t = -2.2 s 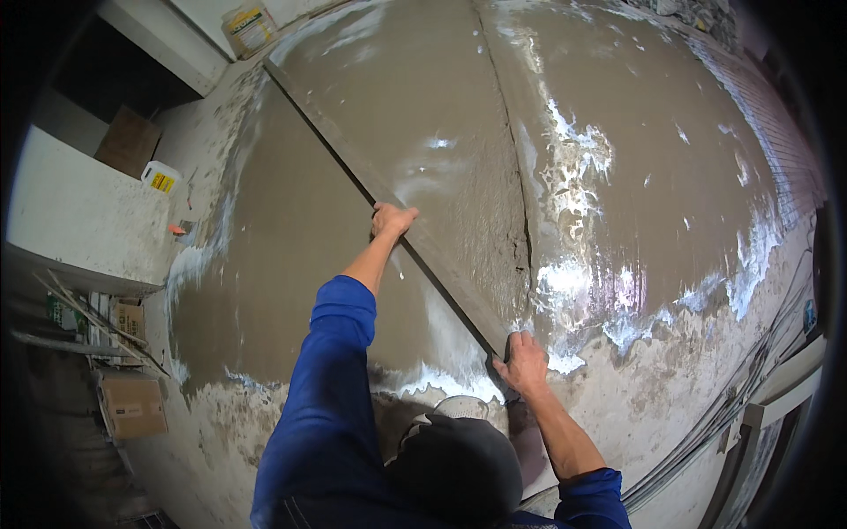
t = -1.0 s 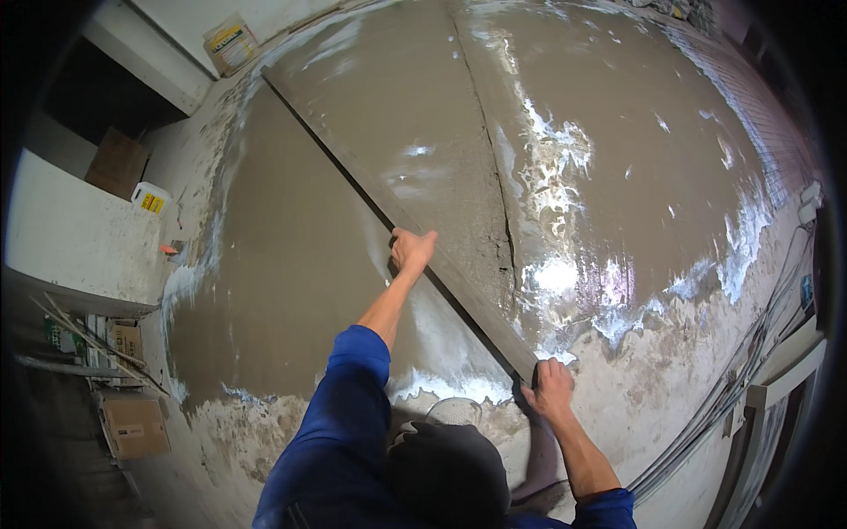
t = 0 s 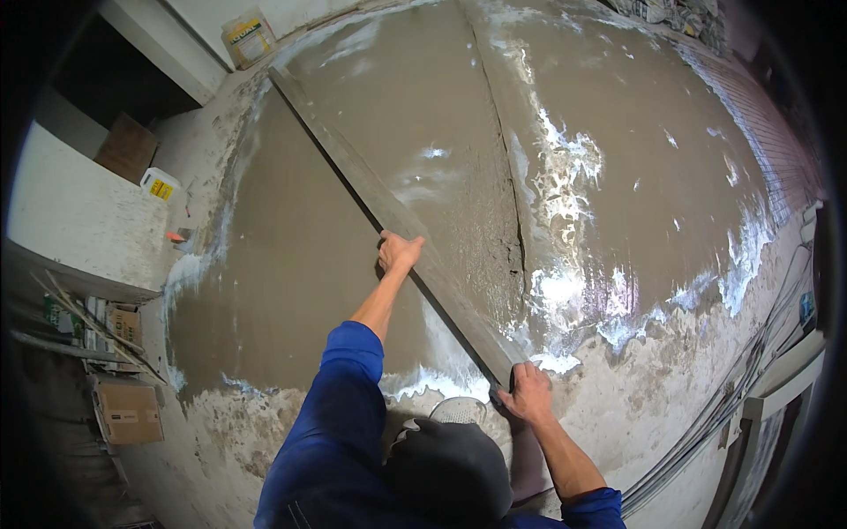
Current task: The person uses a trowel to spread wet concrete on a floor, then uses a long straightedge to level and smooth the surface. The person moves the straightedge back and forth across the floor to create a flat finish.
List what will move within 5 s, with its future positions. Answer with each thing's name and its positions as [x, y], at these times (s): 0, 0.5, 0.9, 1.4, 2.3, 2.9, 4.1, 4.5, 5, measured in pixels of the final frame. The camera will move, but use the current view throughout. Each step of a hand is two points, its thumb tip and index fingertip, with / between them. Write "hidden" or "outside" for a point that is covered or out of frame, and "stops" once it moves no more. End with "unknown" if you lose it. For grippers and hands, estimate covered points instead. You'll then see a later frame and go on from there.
long metal straightedge: [388, 214] [374, 195] [368, 175] [379, 167] [429, 165] [473, 170] [522, 208] [528, 183] [534, 156]
left hand: [420, 242]/[379, 235] [407, 216]/[372, 211] [397, 198]/[365, 194] [408, 189]/[372, 180] [454, 194]/[416, 178] [493, 204]/[457, 185] [531, 244]/[496, 213] [537, 220]/[502, 191] [544, 185]/[510, 162]
right hand: [499, 392]/[516, 375] [482, 362]/[498, 347] [465, 341]/[483, 327] [460, 338]/[478, 325] [486, 356]/[506, 345] [506, 376]/[530, 363] [532, 416]/[552, 410] [537, 391]/[557, 384] [551, 350]/[572, 342]

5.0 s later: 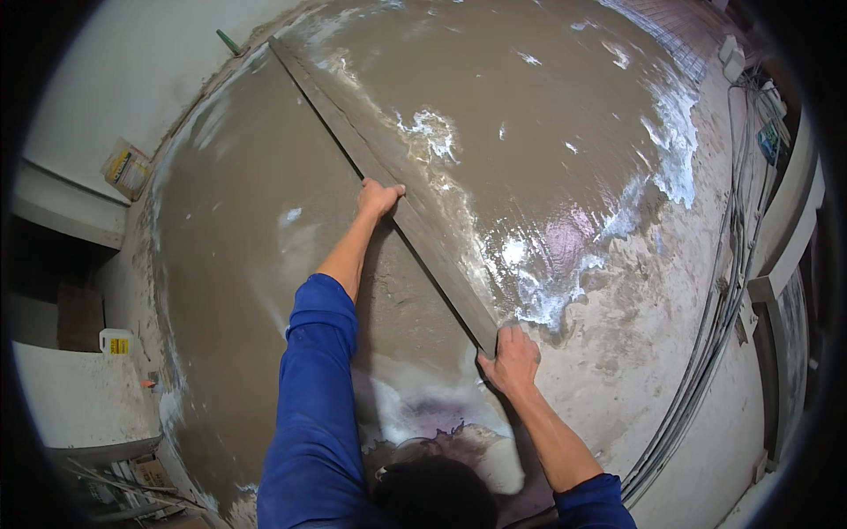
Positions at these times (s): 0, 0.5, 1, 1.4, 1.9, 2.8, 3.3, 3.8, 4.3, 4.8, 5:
long metal straightedge: [372, 169] [395, 172] [454, 154] [494, 128] [492, 114] [492, 114] [514, 131] [505, 121] [480, 106] [486, 97] [488, 89]
left hand: [403, 189]/[362, 184] [427, 195]/[383, 186] [480, 180]/[435, 165] [528, 194]/[494, 160] [473, 432]/[464, 400] [360, 278]/[339, 222] [384, 265]/[342, 176] [516, 161]/[463, 134] [528, 162]/[480, 141] [531, 144]/[486, 122] [530, 129]/[486, 109]
right hand: [482, 356]/[500, 339] [507, 365]/[526, 351] [540, 361]/[559, 348] [550, 303]/[571, 293] [610, 276]/[638, 246] [628, 317]/[640, 254] [590, 302]/[585, 243] [566, 295]/[578, 236] [554, 288]/[574, 272] [565, 264]/[581, 241] [568, 238]/[584, 221]

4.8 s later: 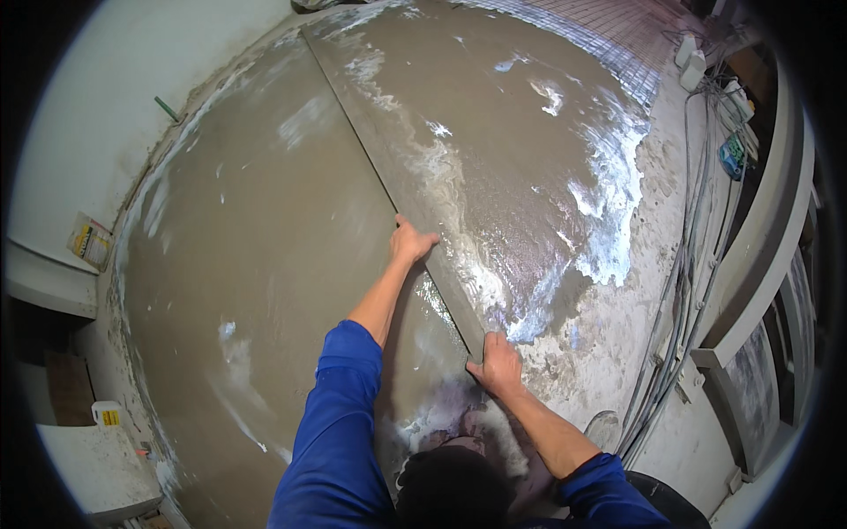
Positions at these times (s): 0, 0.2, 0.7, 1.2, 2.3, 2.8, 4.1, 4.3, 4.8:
long metal straightedge: [392, 185] [396, 172] [428, 187] [456, 187] [502, 155] [518, 151] [558, 94] [557, 95] [565, 107]
left hand: [437, 239]/[392, 217] [438, 218]/[393, 198] [466, 220]/[420, 201] [500, 231]/[452, 205] [545, 204]/[500, 180] [558, 197]/[514, 173] outside outside [321, 527]/[299, 522]
right hand: [471, 366]/[489, 341] [473, 342]/[491, 322] [504, 349]/[520, 328] [537, 351]/[552, 337] [579, 320]/[594, 301] [584, 314]/[599, 297] [639, 221]/[646, 207] stops

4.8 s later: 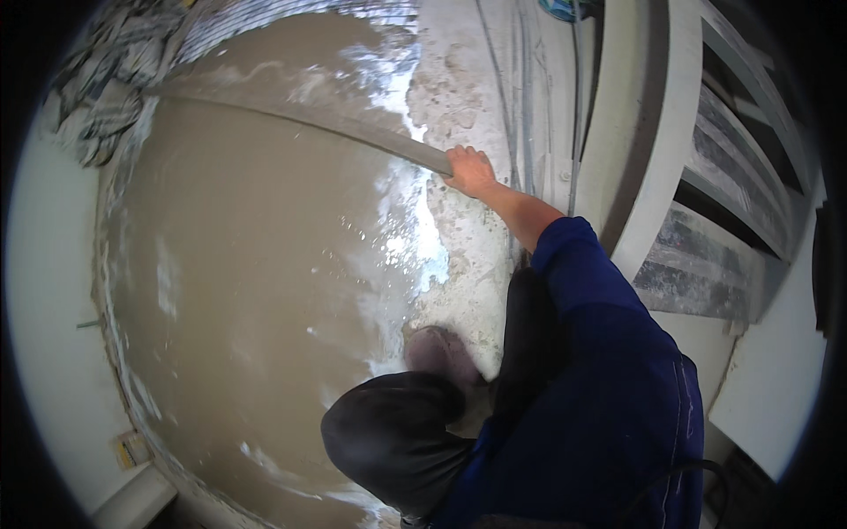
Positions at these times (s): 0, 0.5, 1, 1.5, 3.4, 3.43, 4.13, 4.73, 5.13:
long metal straightedge: [311, 116] [329, 100] [329, 100] [329, 100] [299, 96] [303, 96] [311, 75] [331, 74] [330, 67]
left hand: outside [323, 474]/[313, 476] [222, 371]/[209, 369] [213, 288]/[196, 278] [382, 111]/[335, 128] [384, 111]/[338, 127] [385, 88]/[341, 102] [395, 83]/[349, 98] [398, 77]/[352, 92]
right hand: [449, 179]/[451, 159] [508, 150]/[505, 133] [511, 151]/[524, 126] [539, 149]/[536, 122] [474, 163]/[476, 144] [477, 164]/[479, 145] [476, 137]/[479, 120] [486, 131]/[491, 118] [490, 125]/[494, 112]

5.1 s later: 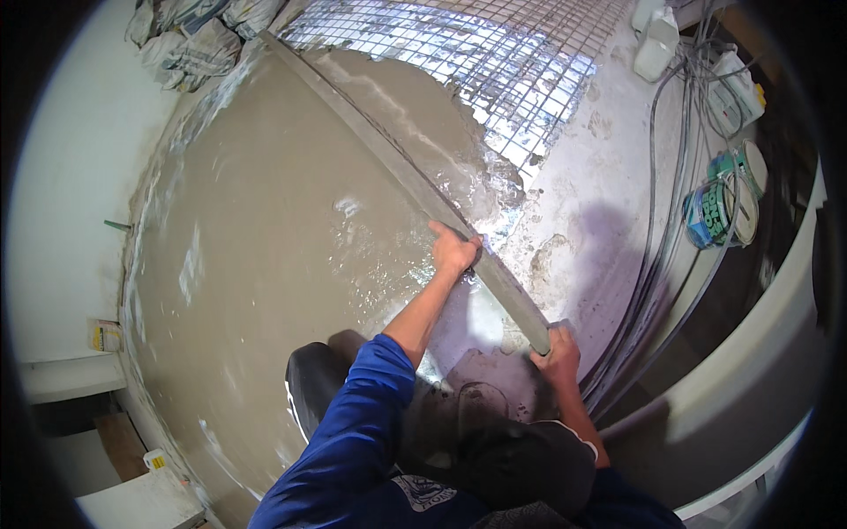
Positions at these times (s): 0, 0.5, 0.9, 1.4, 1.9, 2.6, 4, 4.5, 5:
long metal straightedge: [412, 181] [421, 165] [434, 180] [443, 163] [453, 156] [459, 139] [457, 117] [446, 104] [452, 114]
left hand: [480, 235]/[425, 222] [480, 209]/[426, 198] [494, 226]/[439, 212] [503, 206]/[447, 196] [521, 196]/[463, 185] [531, 180]/[473, 173] [514, 143]/[456, 140] [500, 123]/[443, 124] [507, 141]/[453, 138]
right hand: [535, 349]/[548, 337] [545, 319]/[557, 303] [554, 334]/[567, 320] [571, 309]/[581, 295] [588, 301]/[600, 284] [600, 280]/[612, 263] [593, 235]/[603, 220] [582, 212]/[591, 196] [590, 231]/[599, 214]

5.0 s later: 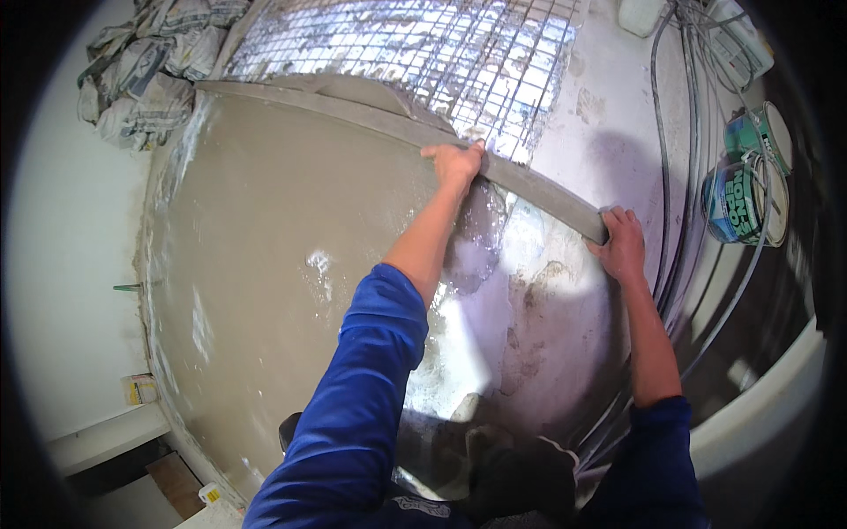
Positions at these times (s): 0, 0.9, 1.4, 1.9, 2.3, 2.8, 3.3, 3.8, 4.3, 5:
long metal straightedge: [408, 131] [417, 133] [394, 135] [373, 129] [378, 123] [392, 119] [420, 123] [432, 126] [421, 119] [402, 105]
left hand: [481, 146]/[418, 155] [490, 146]/[426, 158] [488, 162]/[424, 164] [489, 161]/[426, 173] [497, 156]/[432, 168] [508, 154]/[446, 161] [532, 153]/[468, 162] [542, 162]/[478, 165] [530, 153]/[467, 161] [523, 143]/[463, 153]
right hand: [593, 244]/[602, 223] [590, 242]/[605, 222] [594, 257]/[605, 230] [590, 259]/[601, 235] [597, 255]/[606, 230] [609, 252]/[620, 227] [629, 258]/[638, 235] [642, 261]/[644, 251] [636, 270]/[646, 246] [630, 260]/[640, 236]

